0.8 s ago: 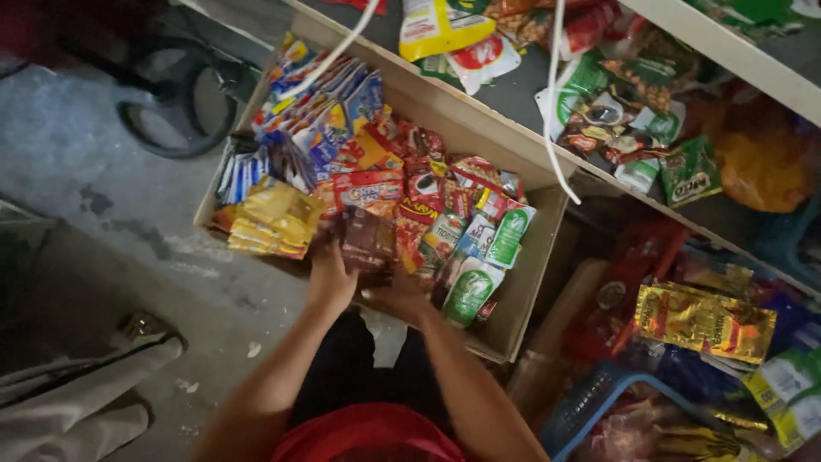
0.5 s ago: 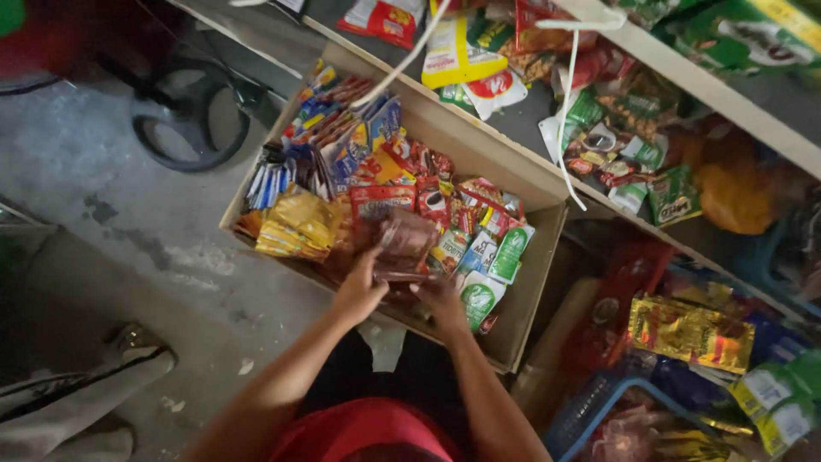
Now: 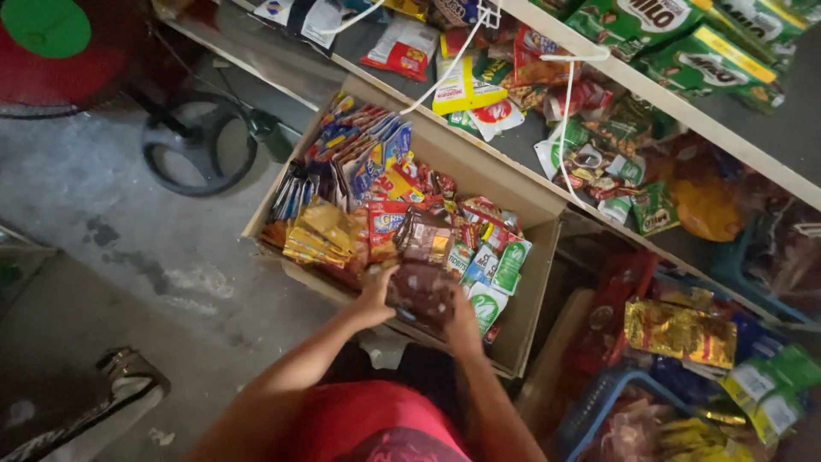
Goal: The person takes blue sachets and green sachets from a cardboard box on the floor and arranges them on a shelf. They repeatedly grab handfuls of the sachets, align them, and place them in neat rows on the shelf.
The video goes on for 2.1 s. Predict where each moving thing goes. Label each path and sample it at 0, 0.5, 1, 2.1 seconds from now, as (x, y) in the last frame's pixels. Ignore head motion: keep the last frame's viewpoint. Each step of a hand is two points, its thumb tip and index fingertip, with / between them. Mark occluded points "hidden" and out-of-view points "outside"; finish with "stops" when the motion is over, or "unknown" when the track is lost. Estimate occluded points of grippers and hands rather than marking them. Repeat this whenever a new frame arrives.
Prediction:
brown sachets: (423, 269) (440, 232) (440, 232) hidden
gold sachets: (322, 234) (338, 231) (401, 243) (397, 312)
orange Tang sachets: (353, 267) (353, 267) (331, 238) (425, 244)
left hand: (391, 307)/(401, 263) (325, 211)/(289, 197) (302, 209)/(305, 207) (422, 183)/(430, 188)
right hand: (438, 308)/(446, 282) (386, 259)/(398, 224) (419, 256)/(422, 247) (410, 310)/(409, 298)

